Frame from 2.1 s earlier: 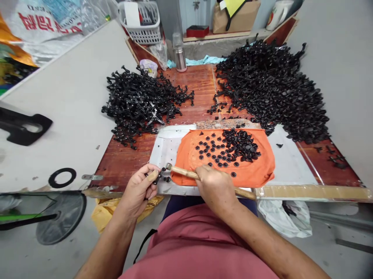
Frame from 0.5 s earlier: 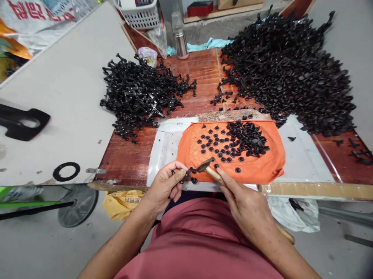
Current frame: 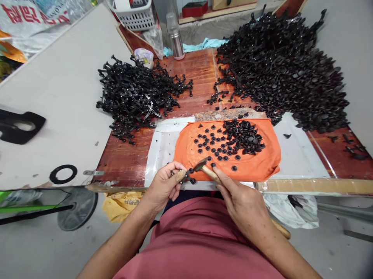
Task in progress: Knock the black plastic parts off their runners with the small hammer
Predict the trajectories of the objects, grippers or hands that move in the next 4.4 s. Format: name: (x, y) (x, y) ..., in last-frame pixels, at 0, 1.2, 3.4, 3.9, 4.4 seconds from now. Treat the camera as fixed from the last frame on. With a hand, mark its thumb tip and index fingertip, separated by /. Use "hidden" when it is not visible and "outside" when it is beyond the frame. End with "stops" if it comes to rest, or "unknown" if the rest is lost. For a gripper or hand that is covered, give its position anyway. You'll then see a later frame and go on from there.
small hammer with wooden handle: (214, 177) (208, 176) (290, 160) (289, 159) (286, 160)
black plastic branched runner: hidden hidden (184, 140) (192, 159) (192, 160)
left hand: (189, 169)/(184, 172) (189, 168)/(183, 172) (188, 130)/(187, 142) (193, 149)/(192, 159) (196, 151)/(192, 159)
right hand: (222, 185)/(216, 168) (225, 188)/(211, 167) (287, 168)/(277, 162) (285, 166)/(283, 175) (282, 168)/(280, 155)

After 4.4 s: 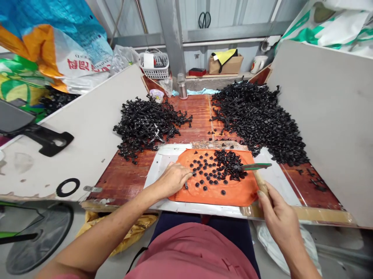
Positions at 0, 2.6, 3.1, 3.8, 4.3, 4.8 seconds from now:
small hammer with wooden handle: (262, 186) hidden hidden (235, 176) (206, 161) (209, 166)
black plastic branched runner: (186, 181) (187, 163) (187, 162) (187, 162) (187, 163) (178, 162)
left hand: (190, 173)/(186, 180) (187, 164)/(188, 167) (187, 164)/(187, 169) (187, 164)/(186, 168) (188, 164)/(188, 167) (184, 152)/(186, 158)

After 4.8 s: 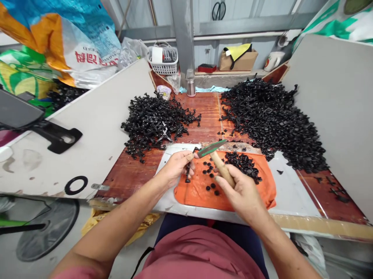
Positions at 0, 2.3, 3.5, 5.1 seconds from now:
small hammer with wooden handle: (224, 171) (267, 194) (221, 174) hidden
black plastic branched runner: (189, 164) (198, 172) (199, 170) (201, 160)
left hand: (196, 154)/(197, 160) (203, 168)/(192, 173) (203, 168)/(192, 174) (202, 159)/(197, 159)
right hand: (218, 178)/(218, 179) (262, 201)/(260, 204) (231, 185)/(222, 167) unknown

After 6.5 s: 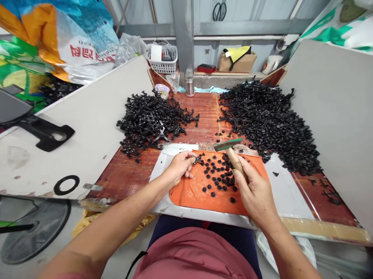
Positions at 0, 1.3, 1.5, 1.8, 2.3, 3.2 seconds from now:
small hammer with wooden handle: (237, 164) (227, 197) (248, 210) (241, 228) (239, 228) (222, 201)
black plastic branched runner: (197, 160) (190, 207) (195, 199) (196, 196) stops
left hand: (197, 158)/(196, 157) (196, 190)/(196, 198) (195, 182)/(195, 188) (196, 180)/(197, 185) (198, 180)/(198, 186) (197, 181)/(196, 182)
right hand: (235, 171)/(233, 156) (221, 206)/(217, 201) (240, 217)/(238, 216) (239, 235)/(236, 228) (235, 233)/(233, 224) (233, 214)/(225, 192)

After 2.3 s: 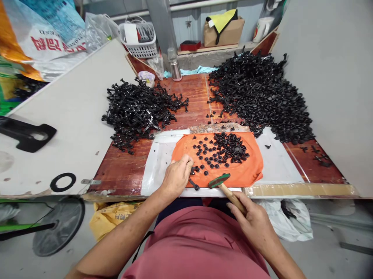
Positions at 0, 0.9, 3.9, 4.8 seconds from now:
small hammer with wooden handle: (233, 199) (213, 177) hidden hidden
left hand: (191, 162)/(191, 168) (190, 163)/(190, 164) (243, 116)/(245, 115) (253, 91)/(249, 91)
right hand: (230, 204)/(228, 197) (224, 187)/(216, 168) unknown

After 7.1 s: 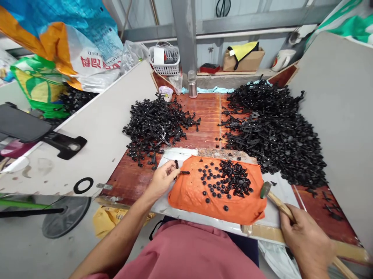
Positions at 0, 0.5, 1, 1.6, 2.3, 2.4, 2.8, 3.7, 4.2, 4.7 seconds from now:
small hammer with wooden handle: (284, 209) (283, 208) (284, 209) (285, 210) (284, 209) (285, 210) (284, 210) (284, 210) (285, 211) (279, 199)
black plastic branched runner: (180, 170) (185, 170) (195, 153) (195, 153) (190, 156) (190, 159) (195, 157) (194, 169) (195, 171) (197, 171)
left hand: (180, 170)/(178, 173) (183, 168)/(185, 175) (198, 158)/(192, 160) (199, 156)/(194, 157) (192, 159)/(191, 159) (192, 163)/(190, 162) (198, 161)/(193, 164) (195, 164)/(191, 172) (196, 165)/(190, 173) (198, 166)/(192, 173)
right hand: (284, 209)/(286, 205) (284, 209)/(285, 206) (285, 209)/(285, 206) (285, 210)/(285, 207) (285, 209)/(286, 206) (285, 210)/(285, 206) (285, 210)/(285, 206) (285, 210)/(285, 207) (284, 209)/(285, 206) (272, 203)/(269, 193)

